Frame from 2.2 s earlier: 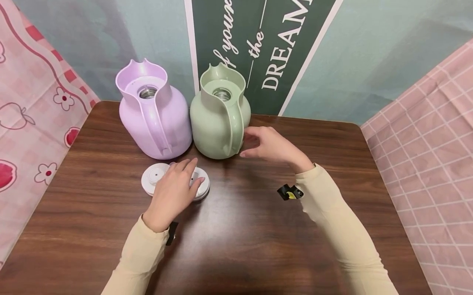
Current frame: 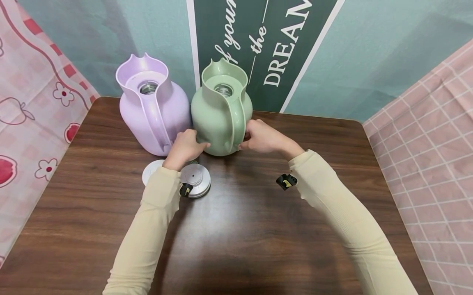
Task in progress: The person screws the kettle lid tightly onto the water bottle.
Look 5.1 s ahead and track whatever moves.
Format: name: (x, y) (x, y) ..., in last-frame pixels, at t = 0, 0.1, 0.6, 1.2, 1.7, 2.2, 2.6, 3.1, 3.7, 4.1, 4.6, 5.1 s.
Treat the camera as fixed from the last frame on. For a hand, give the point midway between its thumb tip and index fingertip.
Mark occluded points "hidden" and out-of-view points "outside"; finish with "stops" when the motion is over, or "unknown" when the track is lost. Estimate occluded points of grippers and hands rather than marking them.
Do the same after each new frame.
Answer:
green thermos kettle: (222, 112) (222, 113) (221, 112) (221, 112) (221, 113) (228, 115) (236, 120) (249, 126) (263, 135) (268, 138) stops
left hand: (207, 141) (206, 141) (206, 137) (205, 134) (206, 135) (211, 137) (220, 144) (232, 151) (243, 163) (247, 165) stops
right hand: (241, 144) (241, 144) (242, 145) (241, 145) (242, 145) (246, 150) (257, 157) (273, 167) (285, 179) (290, 182) (291, 184) (287, 185)

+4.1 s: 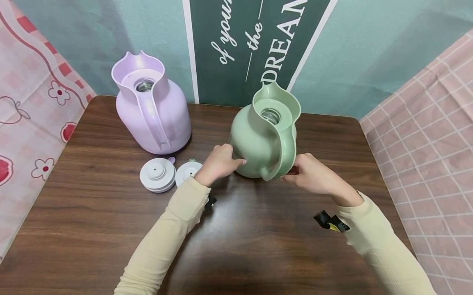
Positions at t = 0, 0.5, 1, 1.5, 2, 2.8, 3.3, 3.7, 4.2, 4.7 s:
green and white kettle lid: (190, 175) (190, 175) (190, 175) (190, 175) (190, 175) (190, 175) (192, 176) (192, 176) (194, 174) (199, 167)
left hand: (244, 163) (246, 163) (246, 160) (235, 156) (209, 155) (202, 169) (203, 177) (202, 178) (203, 176) (205, 163)

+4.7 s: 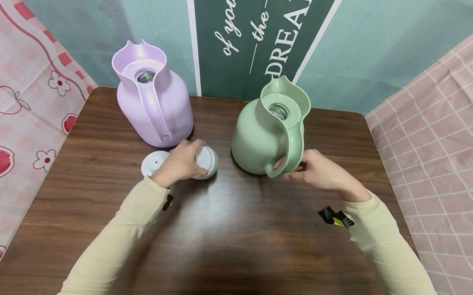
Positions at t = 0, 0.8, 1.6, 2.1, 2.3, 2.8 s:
green and white kettle lid: (202, 162) (202, 138) (205, 109) (227, 95) (233, 90) (252, 83)
left hand: (208, 158) (202, 134) (204, 102) (227, 88) (233, 83) (250, 76)

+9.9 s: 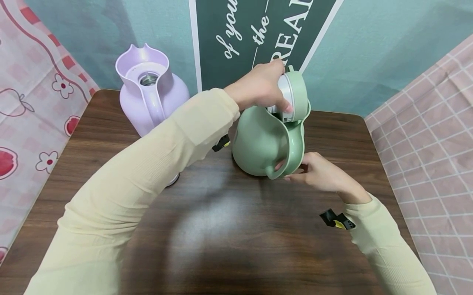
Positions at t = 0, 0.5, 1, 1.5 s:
left hand: (294, 92) (301, 92) (307, 95) (303, 91)

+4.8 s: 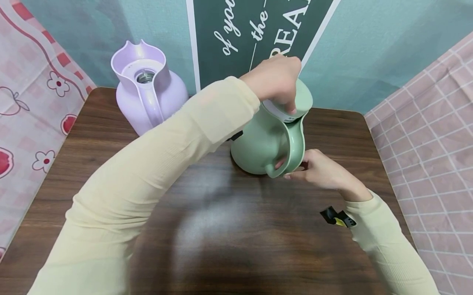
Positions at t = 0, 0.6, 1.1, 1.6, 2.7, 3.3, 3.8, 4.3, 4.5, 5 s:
left hand: (299, 94) (293, 96) (297, 96) (296, 92) (293, 102) (293, 102) (294, 98) (290, 98) (285, 98) (284, 100)

